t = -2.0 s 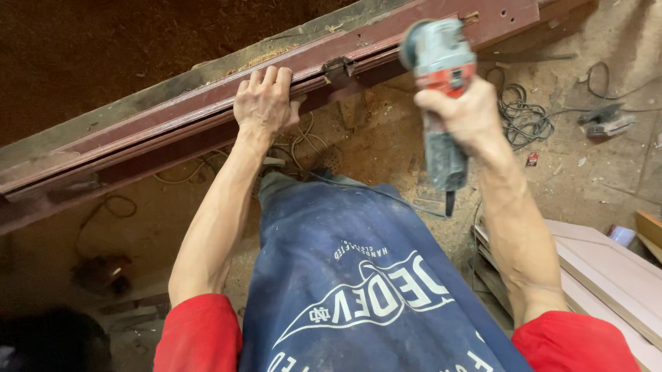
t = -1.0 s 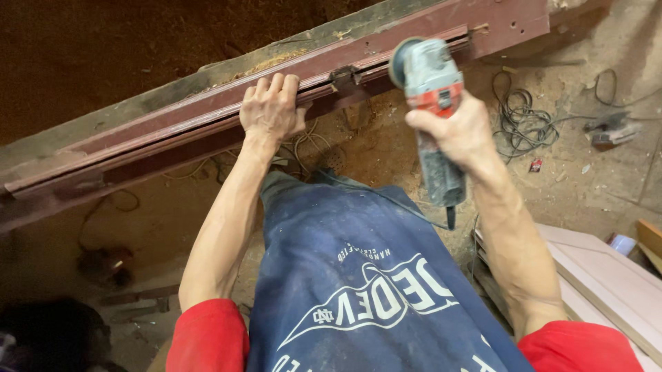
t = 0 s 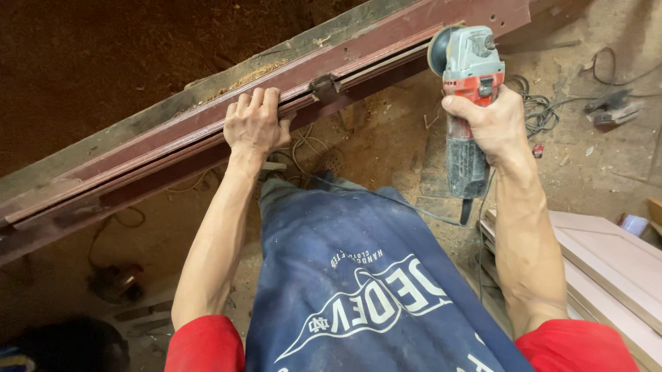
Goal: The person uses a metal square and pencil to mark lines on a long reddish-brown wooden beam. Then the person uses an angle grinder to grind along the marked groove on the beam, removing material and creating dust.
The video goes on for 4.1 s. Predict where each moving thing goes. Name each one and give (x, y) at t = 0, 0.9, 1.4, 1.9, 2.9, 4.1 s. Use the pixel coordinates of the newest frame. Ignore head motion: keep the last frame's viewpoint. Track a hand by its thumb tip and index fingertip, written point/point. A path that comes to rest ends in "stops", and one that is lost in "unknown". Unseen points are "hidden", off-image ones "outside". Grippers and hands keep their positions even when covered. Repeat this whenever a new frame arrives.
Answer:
grey and red angle grinder: (471, 101) (386, 132) (297, 177) (194, 209) (217, 199) (257, 179)
long reddish-brown notched wooden beam: (207, 137) (204, 139) (151, 166) (91, 187) (148, 161) (159, 157)
left hand: (282, 119)/(273, 96) (280, 119)/(273, 98) (220, 149)/(200, 127) (165, 176)/(140, 160) stops
right hand: (446, 102)/(453, 91) (366, 139)/(384, 117) (275, 186)/(294, 164) (169, 220)/(204, 193) (191, 213)/(226, 179) (233, 187)/(256, 166)

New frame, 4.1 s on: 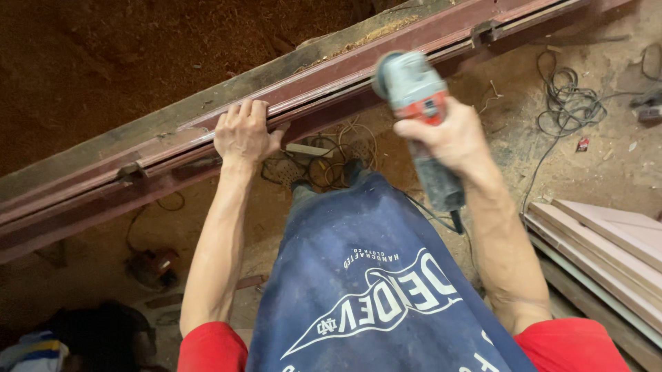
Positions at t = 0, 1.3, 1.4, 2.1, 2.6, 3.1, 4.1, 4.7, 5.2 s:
grey and red angle grinder: (423, 121) (207, 198) (214, 198) (243, 190) (179, 212) (186, 210) (322, 162) (366, 149) (332, 157)
long reddish-brown notched wooden beam: (281, 111) (151, 160) (156, 159) (164, 156) (151, 159) (165, 161) (184, 147) (198, 143) (216, 136)
left hand: (279, 130)/(261, 111) (178, 170)/(152, 153) (178, 169)/(153, 153) (175, 165)/(148, 154) (173, 172)/(143, 156) (165, 164)/(146, 155) (238, 148)/(219, 119) (243, 145)/(227, 119) (248, 140)/(232, 118)
right hand: (402, 127)/(413, 111) (185, 213)/(215, 181) (192, 213)/(222, 182) (224, 201)/(245, 182) (157, 228)/(184, 203) (164, 226)/(193, 197) (296, 169)/(317, 149) (338, 156)/(360, 141) (310, 170)/(337, 141)

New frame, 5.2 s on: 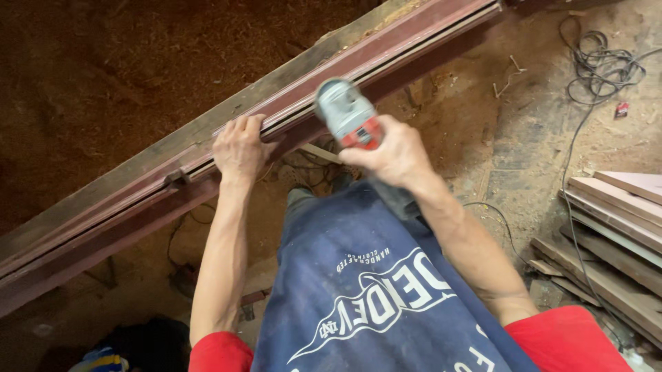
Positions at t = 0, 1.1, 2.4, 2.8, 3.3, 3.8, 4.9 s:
grey and red angle grinder: (364, 142) (168, 241) (138, 252) (169, 241) (76, 280) (6, 317) (17, 311)
long reddish-brown notched wooden beam: (248, 137) (121, 210) (111, 211) (116, 207) (66, 236) (46, 243) (34, 249)
left hand: (278, 139)/(262, 118) (133, 224)/(101, 206) (119, 230)/(88, 216) (115, 229)/(85, 218) (64, 259)/(30, 248) (21, 279)/outside (11, 281)/outside
right hand: (344, 156)/(367, 126) (152, 257)/(173, 228) (113, 267)/(149, 236) (149, 249)/(170, 229) (55, 291)/(83, 268) outside/(24, 298) outside/(26, 299)

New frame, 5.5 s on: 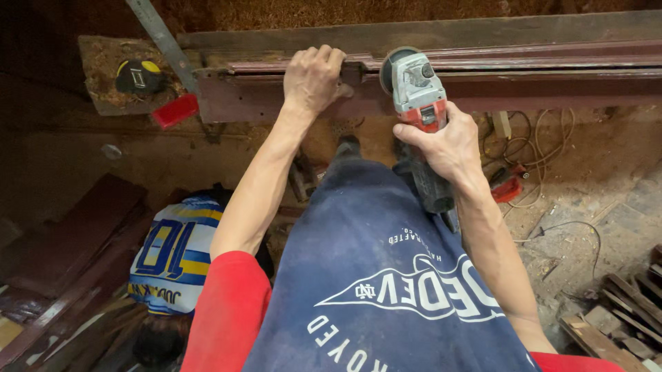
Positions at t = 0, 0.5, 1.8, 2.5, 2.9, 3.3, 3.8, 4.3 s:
grey and red angle grinder: (421, 123) (402, 124) (395, 124) (589, 138) (523, 139) (422, 144) (333, 136) (407, 140)
long reddish-brown notched wooden beam: (440, 62) (446, 62) (414, 64) (437, 67) (484, 71) (452, 67) (427, 68) (437, 69)
left hand: (349, 90)/(337, 59) (344, 92)/(337, 61) (324, 96)/(318, 58) (322, 95)/(316, 58) (378, 101)/(378, 62) (320, 93)/(307, 59) (309, 91)/(303, 60) (315, 90)/(302, 60)
right hand: (400, 130)/(420, 111) (382, 135)/(408, 110) (372, 129)/(396, 116) (580, 127)/(583, 123) (510, 141)/(516, 130) (402, 151)/(419, 134) (312, 146)/(339, 127) (382, 139)/(401, 129)

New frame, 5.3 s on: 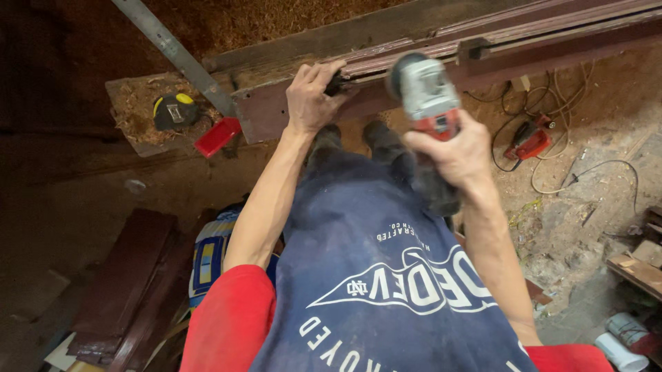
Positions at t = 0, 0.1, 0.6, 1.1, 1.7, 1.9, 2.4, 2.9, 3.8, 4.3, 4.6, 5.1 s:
grey and red angle grinder: (432, 126) (461, 124) (387, 128) (502, 127) (558, 137) (563, 137) (565, 128) (560, 126) (430, 152) (432, 146) (468, 140) (398, 155)
long reddish-brown notched wooden beam: (496, 42) (496, 41) (486, 46) (519, 37) (567, 32) (565, 26) (548, 34) (533, 39) (489, 56) (480, 57) (481, 57) (469, 64)
left hand: (353, 89)/(343, 60) (353, 88)/(342, 60) (349, 91)/(344, 62) (361, 89)/(352, 58) (409, 90)/(410, 54) (399, 112)/(414, 48) (390, 111)/(404, 64) (387, 105)/(394, 64) (351, 112)/(346, 87) stops
right hand: (412, 137)/(432, 116) (437, 128)/(453, 112) (372, 146)/(399, 114) (482, 131)/(492, 116) (608, 142)/(551, 122) (606, 146)/(552, 122) (570, 140)/(559, 112) (557, 138)/(549, 113) (415, 169)/(429, 134) (415, 160)/(434, 132) (450, 148)/(463, 129) (381, 169)/(400, 141)

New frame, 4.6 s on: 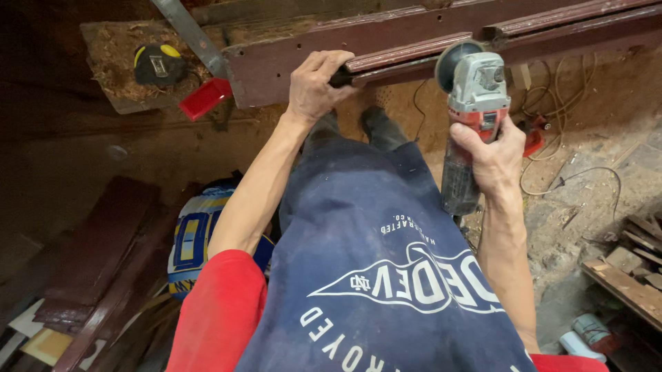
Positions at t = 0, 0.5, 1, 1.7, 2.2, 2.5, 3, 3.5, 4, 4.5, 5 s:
grey and red angle grinder: (473, 121) (398, 131) (450, 123) (394, 133) (488, 120) (440, 125) (473, 124) (581, 103) outside (569, 91) (594, 86)
long reddish-brown notched wooden beam: (496, 32) (482, 39) (489, 36) (485, 38) (469, 41) (464, 44) (480, 37) (576, 15) (597, 7) (581, 11) (584, 9)
left hand: (354, 85)/(350, 53) (353, 82)/(350, 54) (356, 84)/(351, 52) (353, 81)/(350, 55) (353, 88)/(350, 56) (352, 88)/(349, 57) (359, 80)/(355, 53) (465, 60)/(477, 19) (466, 50)/(483, 11) (458, 56)/outside (453, 56)/outside
right hand: (454, 128)/(468, 110) (378, 145)/(401, 117) (430, 132)/(446, 112) (374, 147)/(396, 110) (466, 124)/(480, 108) (423, 136)/(446, 109) (454, 132)/(471, 116) (566, 114)/(571, 93) outside (552, 105)/(561, 81) (580, 95)/(584, 78)

